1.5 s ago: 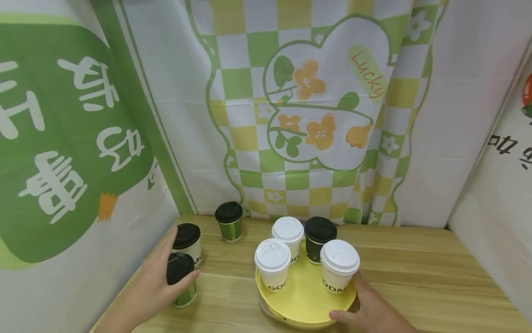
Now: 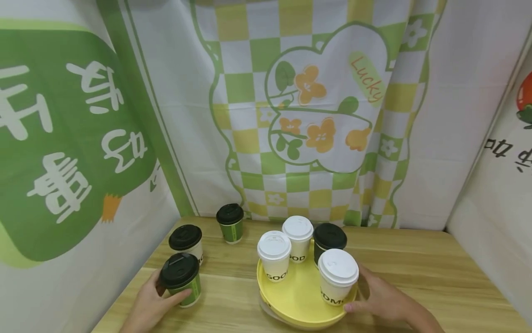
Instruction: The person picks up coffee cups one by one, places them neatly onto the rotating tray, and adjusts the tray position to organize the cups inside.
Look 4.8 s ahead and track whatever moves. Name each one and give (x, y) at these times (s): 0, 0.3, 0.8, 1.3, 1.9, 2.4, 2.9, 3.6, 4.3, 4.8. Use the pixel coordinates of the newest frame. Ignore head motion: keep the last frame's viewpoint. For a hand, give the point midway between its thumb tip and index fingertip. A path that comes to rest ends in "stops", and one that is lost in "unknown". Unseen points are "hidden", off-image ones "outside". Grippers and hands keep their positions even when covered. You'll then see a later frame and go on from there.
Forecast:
green cup with black lid: (182, 279) (184, 280) (208, 277) (242, 269) (279, 266) (288, 270) (290, 270) (297, 267) (303, 264) (303, 263)
white cup with white lid: (274, 256) (275, 256) (275, 251) (279, 247) (279, 239) stops
white cup with white lid: (298, 239) (298, 239) (303, 238) (308, 237) (308, 238) (311, 234) stops
black cup with black lid: (328, 242) (329, 242) (333, 245) (338, 249) stops
white cup with white lid: (338, 277) (337, 276) (334, 282) stops
left hand: (179, 274) (181, 274) (204, 269) (237, 262) (273, 262) (283, 263) (286, 262) (292, 260) (298, 256) (297, 258)

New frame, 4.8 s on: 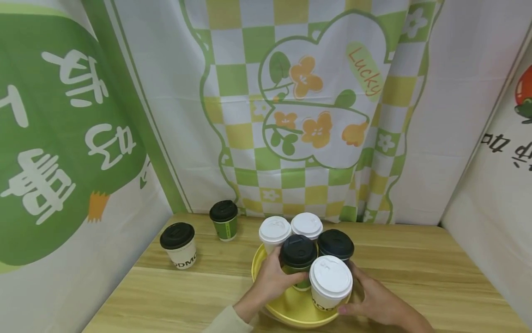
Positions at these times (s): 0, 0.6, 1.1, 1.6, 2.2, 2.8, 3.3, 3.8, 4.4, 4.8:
white cup with black lid: (180, 245) (180, 245) (180, 245) (180, 245) (179, 245) (180, 244) (187, 245) (211, 237) (249, 235) (259, 238)
white cup with white lid: (274, 237) (274, 237) (279, 237) (281, 234) (281, 234) (281, 234) (285, 232) (288, 229) stops
white cup with white lid: (307, 231) (307, 231) (313, 232) (315, 233) (315, 233) (314, 233) (318, 235) (320, 236) stops
black cup with black lid: (336, 250) (336, 250) (338, 256) (338, 259) (339, 259) (338, 260) (339, 264) (338, 269) stops
white cup with white lid: (330, 283) (330, 283) (323, 287) (320, 288) (321, 289) (319, 290) (315, 291) (310, 291) stops
left hand: (292, 256) (273, 263) (210, 261) (161, 260) (166, 244) (178, 238) (184, 238) (208, 230) (244, 230) (253, 234)
right hand: (332, 276) (328, 278) (325, 281) (335, 279) (336, 271) (333, 274) (329, 277) (324, 279) (322, 284) (323, 283)

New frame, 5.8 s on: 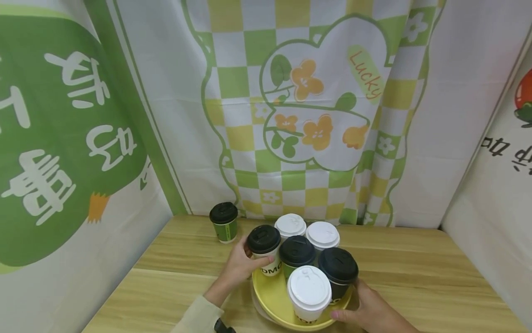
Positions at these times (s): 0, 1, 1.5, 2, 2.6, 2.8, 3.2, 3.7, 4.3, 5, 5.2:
white cup with black lid: (265, 250) (266, 251) (267, 250) (270, 246) (271, 245) (272, 244) (272, 244) (274, 241) (277, 238) stops
green cup with black lid: (224, 222) (224, 222) (224, 222) (224, 222) (223, 222) (223, 222) (223, 222) (225, 222) (228, 227) (239, 238) (247, 245)
white cup with white lid: (290, 230) (290, 230) (292, 230) (296, 229) (300, 229) (300, 229) (300, 229) (305, 229) (308, 229) stops
white cup with white lid: (322, 239) (322, 239) (324, 240) (327, 243) (329, 245) (329, 245) (329, 245) (332, 249) (333, 252) stops
black cup with black lid: (338, 274) (338, 274) (337, 276) (334, 282) (332, 283) (332, 283) (332, 283) (329, 287) (326, 289) stops
white cup with white lid: (308, 294) (308, 294) (307, 294) (300, 294) (295, 292) (296, 292) (296, 292) (290, 290) (286, 288) stops
left hand: (260, 243) (261, 246) (235, 243) (213, 236) (214, 222) (215, 221) (218, 220) (221, 221) (226, 224) (238, 237) (245, 244)

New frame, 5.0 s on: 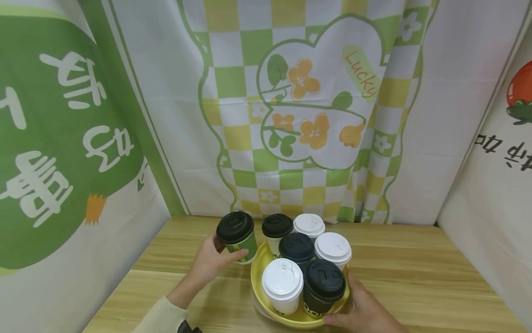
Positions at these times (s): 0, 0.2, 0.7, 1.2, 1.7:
green cup with black lid: (238, 237) (246, 244) (256, 249) (261, 254) (261, 256)
left hand: (236, 236) (243, 243) (254, 248) (257, 251) (258, 255)

